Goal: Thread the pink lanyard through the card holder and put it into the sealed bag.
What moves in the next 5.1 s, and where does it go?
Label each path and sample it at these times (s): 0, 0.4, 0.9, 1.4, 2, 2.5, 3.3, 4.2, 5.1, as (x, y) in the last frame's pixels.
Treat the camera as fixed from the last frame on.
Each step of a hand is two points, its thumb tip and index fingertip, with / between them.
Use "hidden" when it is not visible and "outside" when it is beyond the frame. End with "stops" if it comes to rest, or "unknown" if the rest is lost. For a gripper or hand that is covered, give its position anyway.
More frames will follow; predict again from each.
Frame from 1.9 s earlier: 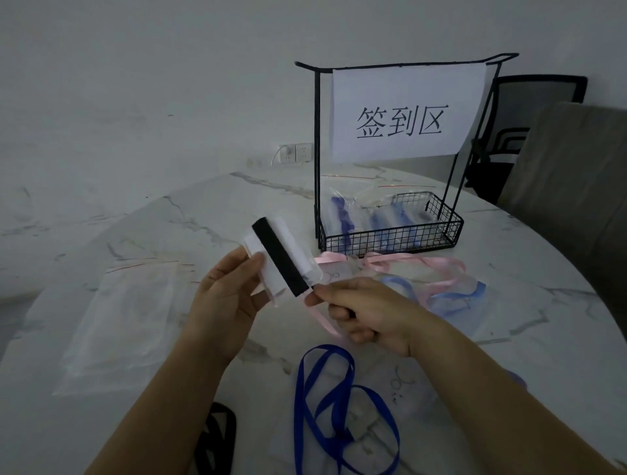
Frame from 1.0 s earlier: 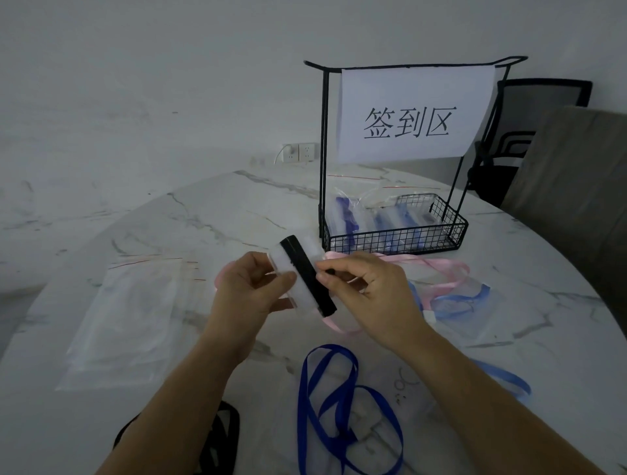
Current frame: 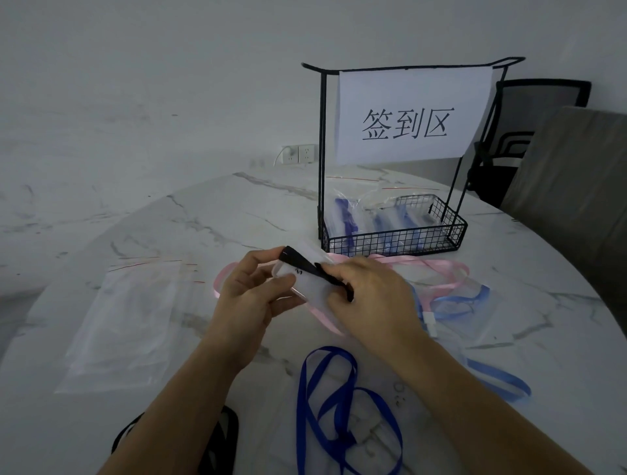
card holder with black lanyard: (313, 274) (315, 279) (314, 277) (318, 292) (324, 307) (332, 293) (349, 269) (323, 269) (318, 270)
clear zip bag: (134, 312) (134, 312) (134, 312) (134, 312) (134, 312) (139, 309) (242, 282) (243, 265) (243, 257)
left hand: (290, 280)/(292, 259) (291, 280)/(292, 255) (289, 277)/(287, 263) (290, 279)/(295, 262) (255, 268)/(250, 252) (175, 291)/(172, 261) (273, 309)/(267, 302) (274, 273)/(278, 270) (281, 271)/(283, 268)
right hand: (331, 291)/(320, 267) (330, 296)/(328, 297) (321, 280)/(322, 263) (317, 289)/(305, 270) (314, 285)/(320, 247) (333, 265)/(348, 252) (367, 247)/(366, 248) (345, 257)/(352, 260) (337, 264)/(345, 269)

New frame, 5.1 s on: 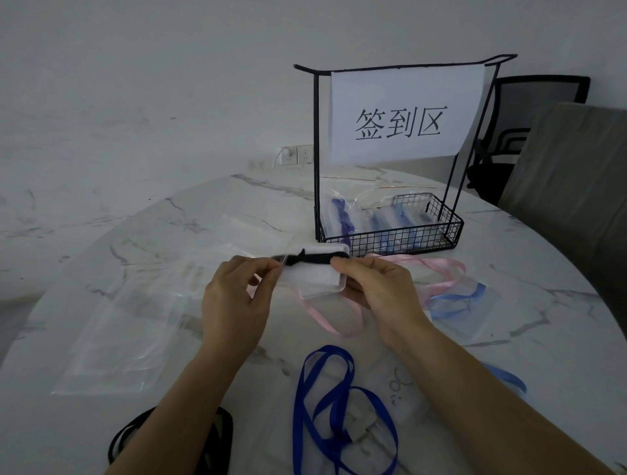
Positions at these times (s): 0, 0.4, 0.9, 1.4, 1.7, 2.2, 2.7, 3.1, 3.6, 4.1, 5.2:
card holder with black lanyard: (312, 268) (314, 262) (312, 282) (283, 324) (284, 311) (326, 327) (324, 324) (314, 336) (317, 343) (322, 348) (324, 364)
clear zip bag: (235, 257) (255, 264) (272, 313) (277, 328) (282, 306) (321, 313) (319, 311) (308, 323) (312, 326) (318, 332) (319, 346)
left hand: (275, 270)/(278, 267) (282, 262)/(286, 264) (279, 271)/(287, 267) (287, 269)/(294, 269) (264, 253)/(276, 254) (279, 262)/(289, 267) (298, 284)/(293, 266) (281, 262)/(289, 262) (280, 258)/(287, 258) (299, 271)/(306, 275) (307, 278)/(311, 280)
right hand: (331, 262)/(339, 267) (337, 258)/(342, 262) (337, 264)/(336, 254) (308, 283)/(305, 282) (310, 267)/(310, 251) (344, 235)/(325, 251) (336, 250)/(330, 253) (321, 274)/(317, 272) (328, 258)/(325, 256) (331, 273)/(322, 257) (321, 286)/(318, 283)

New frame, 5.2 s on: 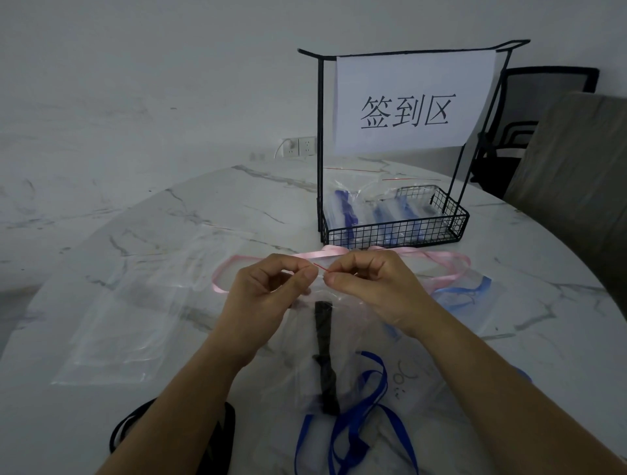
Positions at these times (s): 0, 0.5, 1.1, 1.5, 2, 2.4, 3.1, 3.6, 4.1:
card holder with black lanyard: (327, 356) (325, 357) (318, 352) (313, 345) (314, 339) (311, 328) (407, 194) (379, 214) (379, 211)
clear zip bag: (323, 338) (322, 338) (315, 332) (310, 326) (308, 321) (306, 309) (420, 189) (382, 207) (382, 203)
left hand: (311, 270)/(315, 272) (305, 266)/(311, 268) (295, 263)/(296, 261) (285, 256)/(287, 255) (283, 255)/(285, 252) (265, 247)/(268, 245) (301, 292)/(296, 279) (301, 293)/(297, 280) (291, 291)/(291, 288)
right hand: (325, 278)/(321, 275) (324, 279)/(321, 277) (330, 280)/(329, 280) (335, 269)/(336, 272) (345, 263)/(350, 264) (317, 300)/(324, 309) (429, 183)/(424, 197) (390, 204)/(398, 207) (341, 261)/(343, 249)

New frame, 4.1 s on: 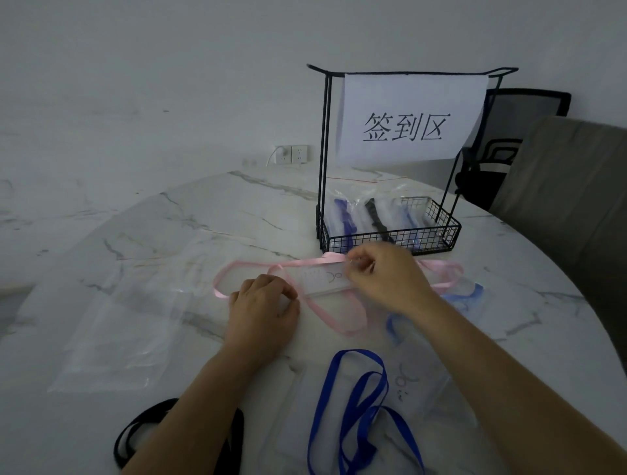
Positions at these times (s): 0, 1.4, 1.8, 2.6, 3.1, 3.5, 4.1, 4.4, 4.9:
card holder with pink lanyard: (325, 278) (303, 278) (326, 296) (266, 245) (293, 260) (349, 314) (276, 253) (291, 267) (315, 281)
left hand: (293, 297)/(293, 295) (283, 260)/(297, 265) (307, 294)/(319, 283) (268, 261)/(264, 255) (285, 274)/(283, 255) (327, 311)/(342, 293) (269, 265)/(268, 261) (282, 276)/(281, 266) (308, 295)/(298, 247)
right hand: (343, 268)/(344, 257) (377, 244)/(359, 245) (375, 240)/(369, 266) (331, 291)/(319, 314) (376, 240)/(372, 265) (401, 228)/(397, 243) (320, 296)/(317, 315) (327, 285)/(321, 279) (330, 280)/(333, 266)

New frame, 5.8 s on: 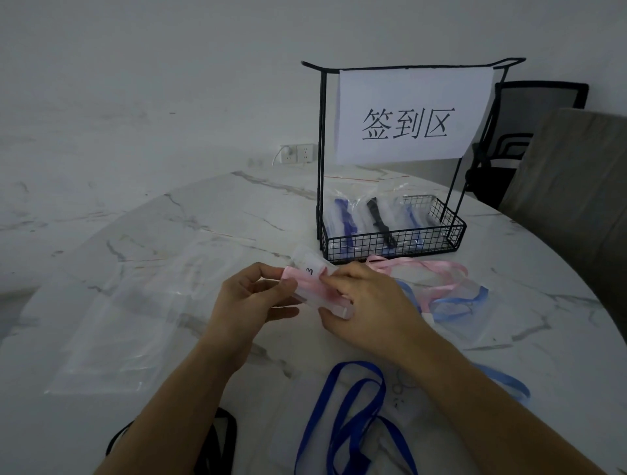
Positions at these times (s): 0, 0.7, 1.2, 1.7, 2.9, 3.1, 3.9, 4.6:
card holder with pink lanyard: (317, 284) (317, 287) (327, 300) (332, 293) (356, 283) (358, 285) (338, 331) (345, 325)
clear zip bag: (125, 323) (125, 323) (125, 323) (125, 323) (269, 308) (273, 297) (292, 284) (269, 254)
left hand: (292, 282)/(296, 280) (298, 286)/(297, 276) (296, 292)/(296, 276) (300, 286)/(306, 265) (295, 303)/(283, 295) (286, 302)/(283, 300) (288, 284)/(288, 271) (261, 265)/(264, 262)
right hand: (322, 307)/(320, 275) (327, 302)/(314, 267) (325, 293)/(321, 283) (323, 287)/(327, 272) (355, 265)/(375, 238) (355, 268)/(368, 244) (323, 308)/(314, 270) (328, 312)/(329, 264)

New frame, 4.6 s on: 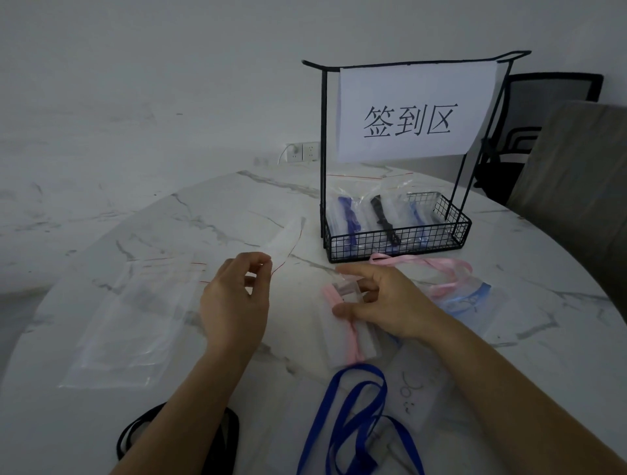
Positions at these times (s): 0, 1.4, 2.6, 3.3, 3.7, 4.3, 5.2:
card holder with pink lanyard: (347, 322) (334, 264) (332, 259) (302, 273) (321, 287) (339, 295) (326, 332)
clear zip bag: (269, 253) (277, 247) (288, 275) (293, 286) (322, 295) (333, 268) (331, 317)
left hand: (264, 263)/(267, 260) (279, 267)/(279, 263) (219, 240)/(283, 262) (251, 240)/(305, 260) (297, 277)/(312, 285) (291, 249)/(300, 241) (315, 277)/(313, 256)
right hand: (330, 310)/(332, 262) (345, 262)/(350, 249) (347, 262)/(355, 248) (346, 252)/(348, 265) (364, 237)/(358, 236) (372, 231)/(356, 230) (337, 258)/(328, 255)

